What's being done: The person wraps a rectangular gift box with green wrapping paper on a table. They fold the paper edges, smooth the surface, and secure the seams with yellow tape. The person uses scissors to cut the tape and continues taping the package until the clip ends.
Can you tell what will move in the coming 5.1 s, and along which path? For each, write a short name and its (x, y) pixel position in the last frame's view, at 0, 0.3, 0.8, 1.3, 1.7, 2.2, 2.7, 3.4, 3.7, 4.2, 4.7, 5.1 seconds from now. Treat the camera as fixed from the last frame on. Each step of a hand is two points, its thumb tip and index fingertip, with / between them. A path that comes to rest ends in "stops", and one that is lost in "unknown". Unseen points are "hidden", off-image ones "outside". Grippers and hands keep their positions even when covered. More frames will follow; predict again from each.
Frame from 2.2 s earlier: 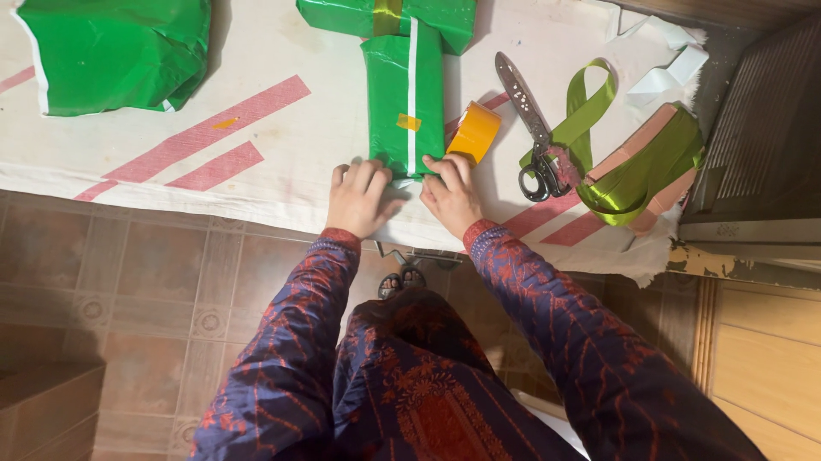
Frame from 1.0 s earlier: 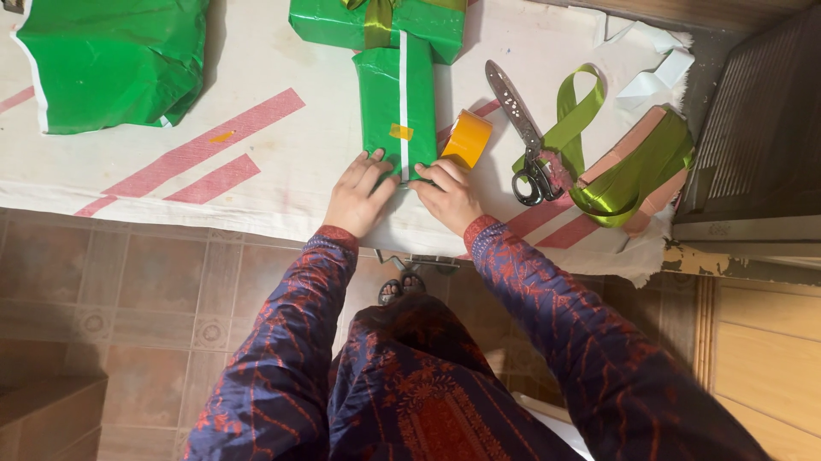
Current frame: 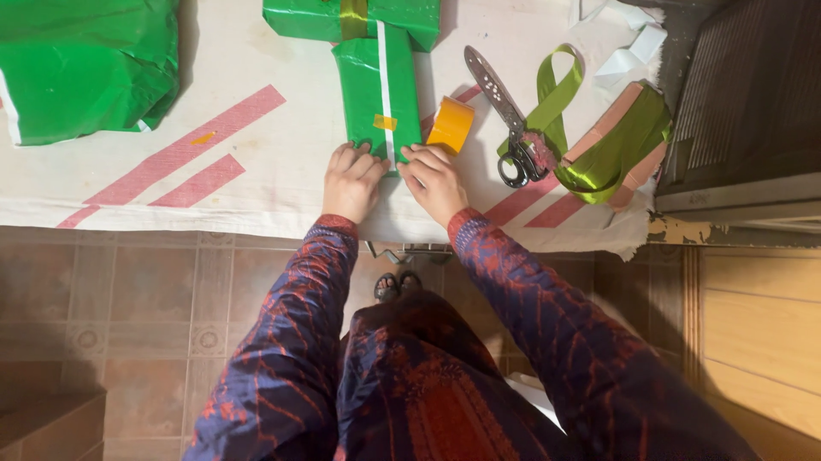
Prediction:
small green wrapped box with white stripe: (380, 100) (398, 111) (428, 135) (434, 134) (437, 130) (440, 128) (440, 128) (438, 126) (436, 123) stops
yellow tape roll: (450, 124) (450, 124) (450, 124) (450, 124) (450, 124) (450, 124) (485, 165) (439, 148) (436, 153) (440, 152) (457, 128) (444, 136)
left hand: (378, 168)/(383, 164) (378, 176)/(391, 168) (400, 194)/(407, 191) (405, 189)/(410, 188) (405, 189)/(406, 185) (403, 187)/(407, 186) (404, 183)/(409, 180) (403, 182)/(402, 147) (399, 185)/(409, 137) (402, 180)/(421, 150) (400, 181)/(418, 146) (397, 175)/(431, 156)
right hand: (402, 170)/(405, 170) (405, 182)/(405, 170) (422, 206)/(421, 193) (424, 217)/(426, 193) (425, 203)/(426, 191) (423, 199)/(428, 188) (489, 177)/(488, 178) (446, 185)/(438, 176) (443, 186)/(441, 181) (451, 170)/(452, 157) (454, 160)/(454, 147) (444, 171)/(442, 154)

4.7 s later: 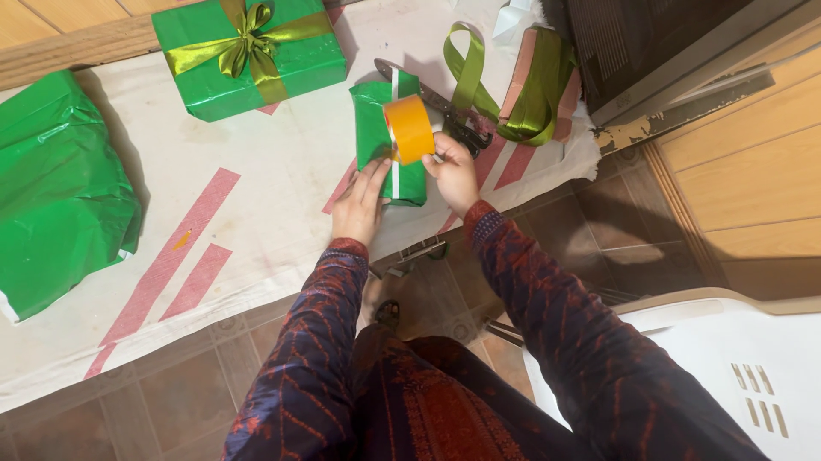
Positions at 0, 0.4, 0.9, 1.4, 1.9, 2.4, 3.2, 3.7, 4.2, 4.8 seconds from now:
yellow tape roll: (409, 129) (402, 141) (385, 144) (381, 142) (382, 141) (388, 144) (393, 143) (394, 140) (396, 133) (392, 132)
left hand: (384, 196)/(387, 159) (379, 192)/(402, 162) (380, 194)/(401, 162) (381, 195)/(397, 167) (378, 196)/(393, 171) (383, 196)/(396, 170) (387, 197)/(394, 161) (389, 197)/(371, 153) (389, 198)/(381, 154) (388, 199)/(382, 153)
right hand: (420, 157)/(415, 146) (416, 170)/(408, 156) (408, 167)/(400, 151) (403, 173)/(395, 158) (395, 166)/(400, 153) (396, 160)/(392, 139) (396, 153)/(396, 134) (402, 147)/(396, 137) (397, 146)/(397, 136) (401, 143)/(396, 129)

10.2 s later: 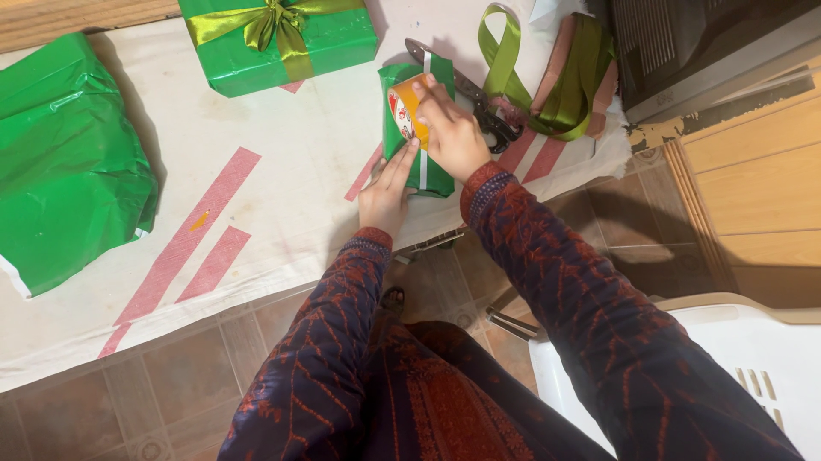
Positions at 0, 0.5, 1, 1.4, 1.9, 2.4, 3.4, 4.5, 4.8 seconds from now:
yellow tape roll: (413, 109) (412, 108) (409, 108) (409, 105) (406, 106) (403, 114) (397, 124) stops
right hand: (436, 123)/(420, 98) (437, 123)/(427, 118) (435, 121)/(422, 114) (429, 110)/(422, 100) (427, 109)/(418, 88) (422, 112)/(416, 94) (423, 111)/(420, 110) (417, 113)/(416, 96) (429, 98)/(427, 89)

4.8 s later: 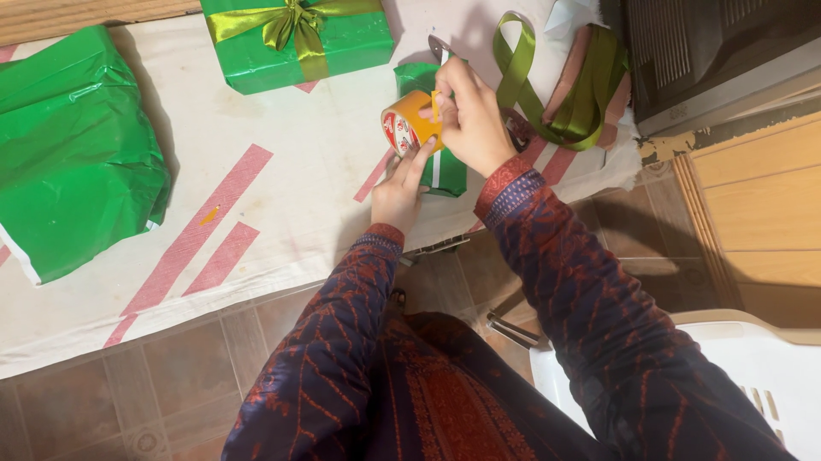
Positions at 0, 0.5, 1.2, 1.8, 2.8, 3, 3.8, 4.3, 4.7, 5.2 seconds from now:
yellow tape roll: (410, 124) (414, 125) (351, 147) (364, 148) stops
small piece of yellow tape: (435, 105) (450, 88) (357, 116) (436, 183) (437, 192) (440, 196) (436, 199) (437, 194) (438, 191) (440, 188)
left hand: (419, 185)/(430, 140) (419, 186)/(427, 143) (417, 196)/(424, 181) stops
right hand: (443, 100)/(442, 90) (446, 121)/(472, 87) (361, 132)/(383, 93) (438, 193)/(448, 160) (437, 192)/(450, 169) (438, 199)/(456, 175) (439, 196)/(444, 189) (436, 192)/(440, 193) (434, 191)/(443, 182) (437, 176)/(462, 160)

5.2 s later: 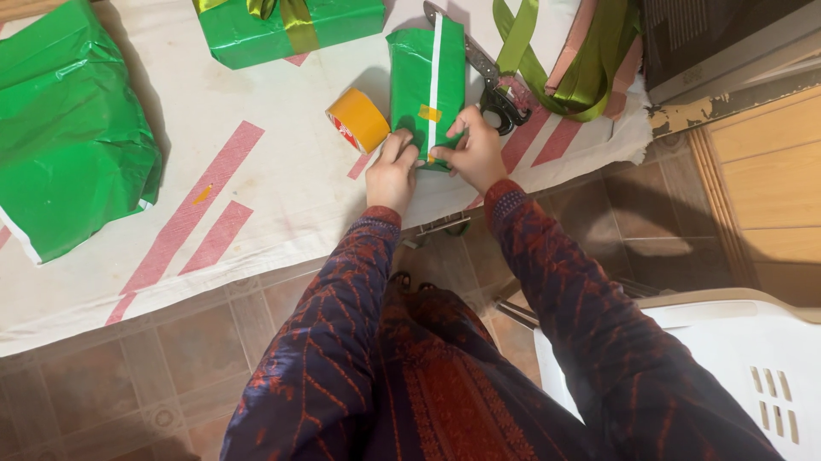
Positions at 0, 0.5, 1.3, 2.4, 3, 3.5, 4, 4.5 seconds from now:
yellow tape roll: (358, 120) (358, 120) (358, 120) (365, 107) (372, 69) (420, 65) (439, 48) (457, 37)
left hand: (412, 160)/(415, 152) (419, 170)/(415, 149) (413, 169)/(417, 148) (367, 122)/(374, 119) (358, 77)/(364, 76) (401, 89)/(403, 75) (425, 75)/(429, 64) (434, 82)/(434, 60)
right hand: (433, 150)/(458, 131) (434, 148)/(461, 134) (452, 139)/(461, 134) (384, 126)/(387, 108) (391, 118)/(402, 108) (446, 69)/(434, 64) (451, 97)/(446, 79) (477, 72)/(467, 51)

